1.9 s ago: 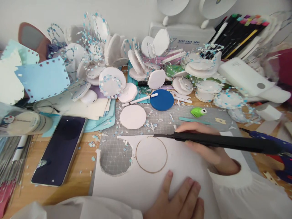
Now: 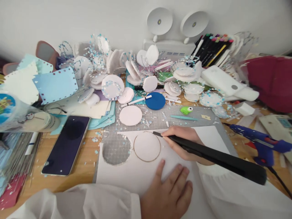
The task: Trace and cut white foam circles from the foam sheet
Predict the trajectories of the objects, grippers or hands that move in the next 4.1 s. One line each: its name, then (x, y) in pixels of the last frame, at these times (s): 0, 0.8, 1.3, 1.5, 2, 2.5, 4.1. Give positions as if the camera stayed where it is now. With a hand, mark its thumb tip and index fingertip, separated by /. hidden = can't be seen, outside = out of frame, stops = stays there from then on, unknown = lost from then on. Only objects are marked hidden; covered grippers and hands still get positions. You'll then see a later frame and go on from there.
black utility knife: (208, 153) (211, 161) (212, 166) (210, 167) (217, 171) (206, 170) (211, 170)
left hand: (187, 196)/(190, 184) (187, 201)/(191, 184) (189, 203)/(192, 183) (190, 206)/(192, 183) (188, 204)/(192, 183) outside/(192, 184) (189, 208)/(192, 184)
right hand: (166, 139)/(162, 139) (170, 140)/(167, 140) (169, 142)/(166, 142) (167, 142)/(164, 142) (170, 144)/(168, 146) (161, 168)/(156, 166) (172, 169)/(165, 173)

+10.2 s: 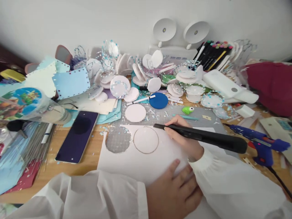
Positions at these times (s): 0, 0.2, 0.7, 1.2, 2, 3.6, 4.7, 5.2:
black utility knife: (201, 136) (198, 138) (198, 146) (201, 146) (211, 156) (198, 170) (191, 137) (196, 141)
left hand: (195, 203)/(204, 190) (196, 200)/(202, 189) (197, 197)/(202, 190) (195, 198)/(202, 190) (196, 199)/(202, 190) (193, 203)/(200, 193) (195, 199)/(203, 191) (193, 198)/(203, 191)
right hand: (167, 128)/(167, 128) (165, 129)/(165, 129) (164, 134)/(163, 133) (165, 134)/(164, 133) (166, 138)/(168, 139) (164, 148)/(173, 150) (163, 147)/(161, 141) (163, 153)/(165, 143)

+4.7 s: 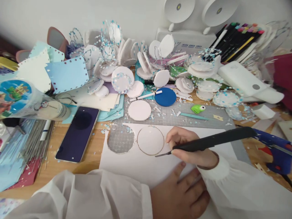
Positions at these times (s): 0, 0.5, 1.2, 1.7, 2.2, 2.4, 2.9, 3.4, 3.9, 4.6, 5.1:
black utility knife: (205, 143) (211, 148) (206, 142) (210, 140) (190, 122) (194, 122) (196, 122) (196, 123) (194, 122) (190, 116) (194, 116)
right hand: (170, 151)/(168, 144) (169, 157)/(172, 146) (171, 154)/(176, 144) (171, 151)/(176, 142) (168, 142)/(177, 135) (167, 140)/(175, 136) (176, 133)/(180, 131) (173, 136)/(179, 133) (169, 140)/(176, 134) (173, 131)/(177, 126) (177, 131)/(178, 126)

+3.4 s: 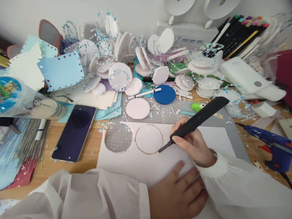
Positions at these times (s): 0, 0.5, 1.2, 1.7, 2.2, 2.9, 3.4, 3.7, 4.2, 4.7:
black utility knife: (195, 122) (193, 121) (189, 115) (193, 115) (190, 113) (180, 112) (178, 113) (170, 111) (172, 111) (174, 108)
right hand: (171, 135)/(177, 132) (168, 140)/(174, 133) (171, 131)/(176, 125) (175, 130)/(177, 125) (172, 130)/(175, 125) (173, 125)/(174, 107) (172, 107)/(175, 113) (159, 99)/(167, 110) (163, 99)/(172, 107) (162, 98)/(170, 108)

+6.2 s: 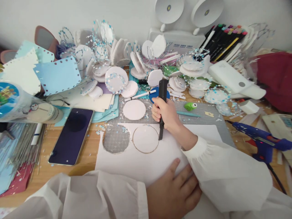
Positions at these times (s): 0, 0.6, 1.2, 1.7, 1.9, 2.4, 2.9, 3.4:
black utility knife: (162, 107) (157, 107) (151, 106) (157, 105) (157, 103) (153, 106) (176, 98) (202, 129)
left hand: (195, 205)/(202, 188) (194, 199)/(201, 187) (195, 202)/(201, 189) (195, 199)/(201, 187) (194, 198)/(201, 187) (195, 200)/(201, 189) (193, 215)/(203, 189) outside/(203, 189)
right hand: (151, 99)/(159, 106) (145, 99)/(154, 104) (140, 102)/(148, 106) (145, 98)/(153, 103) (146, 96)/(155, 101) (142, 100)/(150, 104) (167, 86)/(173, 95) (185, 122)/(193, 124)

